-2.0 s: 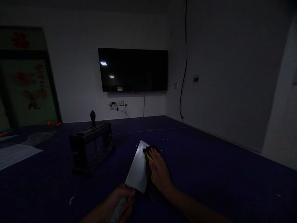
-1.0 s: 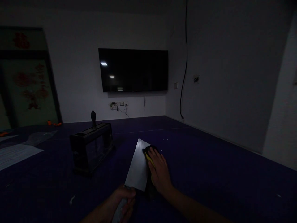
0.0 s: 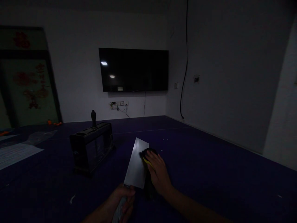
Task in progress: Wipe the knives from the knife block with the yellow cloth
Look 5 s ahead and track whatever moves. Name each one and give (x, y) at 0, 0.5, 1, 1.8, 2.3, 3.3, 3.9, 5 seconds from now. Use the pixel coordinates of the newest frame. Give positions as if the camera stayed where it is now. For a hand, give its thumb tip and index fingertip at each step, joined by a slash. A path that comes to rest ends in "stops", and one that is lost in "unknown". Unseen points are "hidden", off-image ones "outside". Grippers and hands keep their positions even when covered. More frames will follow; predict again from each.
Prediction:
steel cleaver with pale handle: (134, 173) (136, 176) (133, 174) (137, 176) (133, 174) (136, 176) (132, 174) (139, 178)
yellow and dark grey cloth: (148, 164) (152, 162) (148, 165) (153, 162) (148, 165) (151, 163) (144, 171) (153, 162)
left hand: (133, 192)/(128, 202) (134, 195)/(129, 205) (132, 189)/(127, 201) (136, 196)/(129, 204) (132, 188)/(127, 201) (136, 194)/(131, 202) (132, 187)/(127, 201) (137, 198)/(133, 205)
right hand: (148, 165)/(144, 156) (150, 163)/(149, 150) (148, 166)/(143, 156) (151, 163)/(150, 150) (147, 166)/(143, 157) (148, 165)/(146, 153) (145, 181)/(137, 171) (149, 163)/(152, 149)

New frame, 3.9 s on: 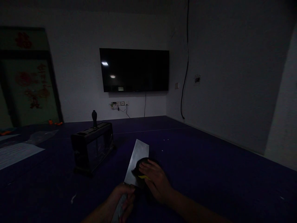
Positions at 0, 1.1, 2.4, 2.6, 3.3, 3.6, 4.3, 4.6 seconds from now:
steel cleaver with pale handle: (132, 174) (139, 178) (133, 175) (132, 174) (135, 170) stops
yellow and dark grey cloth: (145, 171) (154, 162) (144, 168) (142, 171) (139, 174) stops
left hand: (132, 187)/(127, 201) (137, 198)/(133, 205) (133, 189)/(127, 201) (132, 189)/(127, 199) (132, 189)/(126, 201) stops
right hand: (146, 181)/(137, 171) (150, 163)/(153, 149) (142, 178)/(136, 164) (141, 186)/(133, 173) (140, 192)/(131, 180) (140, 190)/(132, 177) (140, 189)/(132, 175) (139, 194)/(130, 179)

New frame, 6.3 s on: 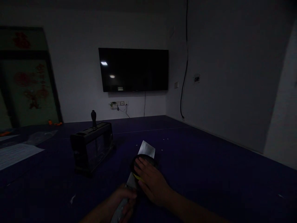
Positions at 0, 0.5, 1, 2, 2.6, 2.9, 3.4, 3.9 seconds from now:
steel cleaver with pale handle: (135, 175) (137, 171) (138, 168) (137, 170) (135, 175) (138, 177) (137, 177) hidden
yellow and dark grey cloth: (142, 169) (141, 171) (140, 174) (141, 173) (142, 170) (148, 164) (146, 166) (144, 168)
left hand: (134, 191)/(141, 191) (137, 190)/(143, 195) (134, 191)/(139, 208) (135, 194)/(143, 197) (136, 191)/(142, 191) (137, 199)/(137, 205) (136, 195)/(137, 203) unknown
right hand: (140, 183)/(133, 168) (139, 191)/(130, 175) (137, 194)/(128, 180) (139, 192)/(129, 178) (140, 186)/(131, 173) (145, 171)/(140, 157) (143, 174)/(138, 160) (140, 181)/(134, 167)

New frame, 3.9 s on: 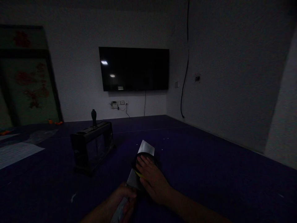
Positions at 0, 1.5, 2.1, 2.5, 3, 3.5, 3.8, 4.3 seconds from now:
steel cleaver with pale handle: hidden (142, 180) (142, 180) (139, 178) (142, 179) (136, 174) (132, 172) (128, 171)
yellow and dark grey cloth: (144, 167) (156, 161) (155, 161) (151, 162) (155, 161) (148, 164) (145, 167) (142, 171)
right hand: (140, 180)/(135, 166) (151, 164)/(151, 149) (150, 164)/(151, 149) (146, 169)/(144, 154) (149, 163)/(152, 149) (148, 169)/(138, 159) (146, 174)/(137, 165) (143, 185)/(132, 175)

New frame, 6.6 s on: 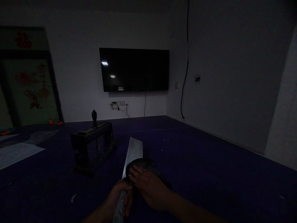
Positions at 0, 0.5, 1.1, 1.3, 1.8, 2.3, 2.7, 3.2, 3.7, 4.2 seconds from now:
steel cleaver with pale handle: (129, 170) (129, 172) (132, 169) (132, 169) (131, 172) (133, 169) (135, 167) (134, 168) (133, 173) (136, 169)
right hand: (143, 192)/(128, 178) (145, 186)/(133, 170) (145, 195)/(127, 179) (145, 194)/(127, 178) (146, 186)/(132, 169) (143, 190)/(130, 175) (143, 196)/(126, 182) (143, 190)/(129, 175) (145, 179)/(136, 163) (142, 190)/(129, 174)

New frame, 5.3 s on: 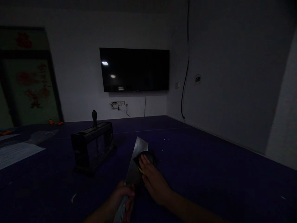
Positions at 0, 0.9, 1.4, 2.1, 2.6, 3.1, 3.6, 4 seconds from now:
left hand: (134, 192)/(131, 203) (136, 187)/(140, 190) (133, 191)/(130, 204) (136, 187)/(141, 188) (136, 195)/(136, 197) (134, 193)/(133, 198) (136, 197)/(136, 195) (135, 197)/(137, 194)
right hand: (144, 176)/(138, 161) (142, 181)/(134, 165) (144, 172)/(140, 158) (142, 180)/(135, 164) (143, 174)/(139, 159) (146, 169)/(144, 155) (143, 175)/(139, 160) (144, 173)/(141, 158)

